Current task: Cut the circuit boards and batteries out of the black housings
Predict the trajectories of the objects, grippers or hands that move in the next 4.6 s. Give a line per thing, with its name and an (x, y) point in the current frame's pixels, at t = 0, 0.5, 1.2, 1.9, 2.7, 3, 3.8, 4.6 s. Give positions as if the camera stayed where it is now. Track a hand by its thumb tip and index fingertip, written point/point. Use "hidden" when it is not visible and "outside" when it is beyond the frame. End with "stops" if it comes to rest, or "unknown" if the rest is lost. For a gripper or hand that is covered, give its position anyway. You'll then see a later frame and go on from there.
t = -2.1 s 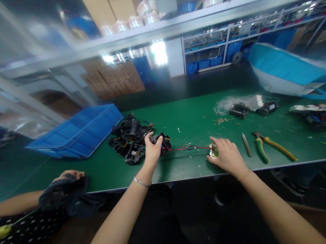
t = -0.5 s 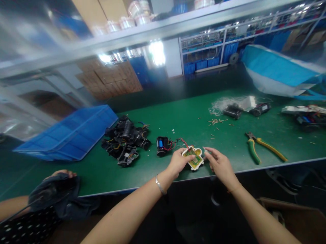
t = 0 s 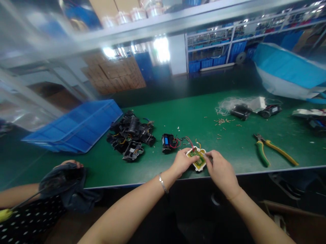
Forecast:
circuit board in white casing: (197, 159) (195, 158) (195, 158) (195, 155) (194, 156) (196, 152) (198, 157) (196, 165)
slim metal pry tool: (207, 155) (205, 156) (206, 157) (206, 153) (212, 147) (209, 144) (236, 140) (221, 141)
left hand: (201, 158)/(198, 152) (198, 157)/(195, 150) (198, 158)/(193, 154) (196, 157)/(194, 153) (192, 156)/(193, 154) (196, 155)/(194, 151) (200, 161)/(195, 145) (177, 151)/(175, 141)
right hand: (206, 158)/(206, 157) (203, 157)/(204, 156) (204, 157)/(205, 157) (206, 156)/(208, 158) (208, 150)/(205, 149) (201, 145)/(200, 148) (229, 142)/(239, 133) (213, 158)/(209, 151)

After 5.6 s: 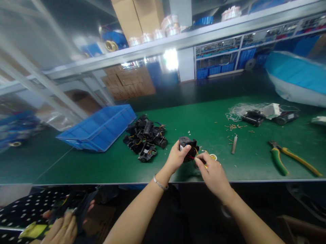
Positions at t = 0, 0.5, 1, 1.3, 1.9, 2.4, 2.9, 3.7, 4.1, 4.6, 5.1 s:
black housing with blue battery: (189, 148) (191, 151) (191, 151) (195, 154) (195, 156) (190, 150) (185, 148) (194, 148) (196, 149) stops
circuit board in white casing: (212, 159) (212, 159) (206, 173) (208, 172) (207, 173) (211, 166) (205, 173) (196, 175) (200, 174) (197, 177) (197, 176)
left hand: (190, 145)/(188, 142) (192, 144)/(190, 145) (191, 143)/(191, 145) (196, 146)/(196, 149) (200, 151)/(195, 153) (194, 145)/(189, 146) (185, 140)/(186, 139) (190, 138)/(196, 148) (200, 146)/(195, 143) (196, 141)/(195, 142) (194, 137)/(197, 146)
right hand: (198, 160)/(195, 161) (193, 162)/(191, 171) (200, 158)/(197, 164) (205, 154)/(201, 155) (200, 157)/(198, 160) (197, 171)/(198, 179) (200, 176)/(204, 187) (202, 155)/(200, 169) (212, 152)/(212, 170) (204, 159)/(204, 176) (201, 165)/(201, 182)

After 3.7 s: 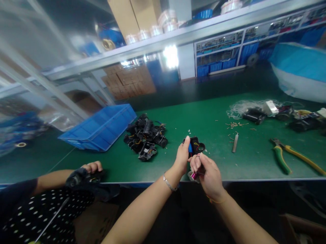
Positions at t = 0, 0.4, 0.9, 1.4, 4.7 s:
black housing with blue battery: (194, 147) (197, 148) (196, 147) (198, 147) outside
circuit board in white casing: (194, 176) (198, 175) (194, 178) (195, 176) outside
left hand: (189, 137)/(195, 146) (200, 145)/(194, 141) (195, 140)/(194, 140) (194, 135)/(197, 144) unknown
right hand: (201, 154)/(198, 169) (211, 151)/(211, 169) (203, 159)/(203, 175) (199, 165)/(200, 181) (325, 132)/outside

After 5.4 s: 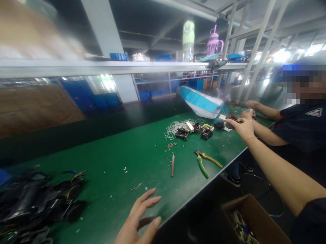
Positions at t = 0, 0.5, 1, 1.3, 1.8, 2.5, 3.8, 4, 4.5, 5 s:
black housing with blue battery: (233, 119) (159, 187) (154, 202) (151, 222) (161, 198) (158, 200) stops
circuit board in white casing: (223, 117) (136, 204) (90, 218) (92, 213) (112, 215) (117, 212) stops
green and yellow cutting pliers: (205, 161) (205, 161) (205, 161) (205, 161) (205, 161) hidden (160, 243) outside outside (156, 239)
left hand: (158, 218)/(161, 202) (137, 217)/(129, 186) (104, 228)/(91, 203) (103, 224)/(94, 203) (118, 226)/(115, 215) (145, 220)/(146, 204) (141, 212)/(143, 213) (141, 212)/(143, 214) (142, 215)/(143, 216) (143, 217)/(144, 216)
right hand: (227, 121)/(234, 125) (161, 202)/(176, 186) (160, 209)/(154, 197) (158, 236)/(155, 218) (162, 211)/(161, 193) unknown

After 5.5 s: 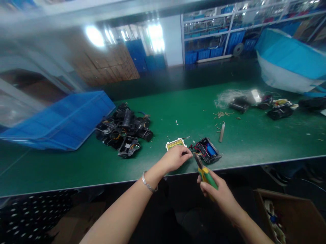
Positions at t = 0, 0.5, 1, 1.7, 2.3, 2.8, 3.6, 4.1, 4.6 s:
slim metal pry tool: (222, 132) (222, 132) (222, 132) (221, 129) (187, 160) (186, 160) (189, 160) (194, 158) (206, 139)
circuit board in white casing: (176, 144) (176, 145) (178, 148) (178, 147) (179, 150) (180, 151) (186, 152) (181, 141) (190, 152)
green and yellow cutting pliers: (205, 175) (253, 140) (259, 143) stops
left hand: (193, 155)/(192, 157) (196, 159)/(186, 161) (174, 141)/(175, 137) (185, 157)/(174, 138) (183, 163)/(174, 148) (183, 162)/(173, 149) (183, 162)/(181, 151) (181, 143)/(176, 143) (185, 148)/(186, 150)
right hand: (204, 179)/(201, 166) (248, 143)/(255, 133) (200, 160)/(207, 139) (222, 129)/(226, 126) (188, 163)/(187, 169) (188, 162)/(187, 167) (188, 158)/(188, 168) (198, 157)/(194, 164) (198, 139)/(196, 140)

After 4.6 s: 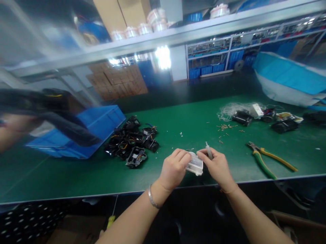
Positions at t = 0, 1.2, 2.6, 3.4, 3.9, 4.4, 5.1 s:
slim metal pry tool: (209, 151) (229, 144) stops
black housing with blue battery: hidden (211, 160) (206, 157) (175, 149) (177, 151) (176, 150) (174, 153)
circuit board in white casing: (195, 163) (174, 163) (174, 163) (181, 173) (179, 173) (183, 183) (186, 178)
left hand: (189, 160)/(190, 162) (204, 164)/(197, 169) (198, 156)/(202, 161) (182, 152)/(181, 141) (185, 150)/(183, 146) (188, 148)/(183, 152) (175, 142)/(177, 145)
right hand: (202, 151)/(200, 152) (214, 168)/(214, 151) (203, 162)/(205, 147) (191, 152)/(194, 144) (186, 158)/(186, 167) (185, 168)/(189, 173) (189, 158)/(192, 169)

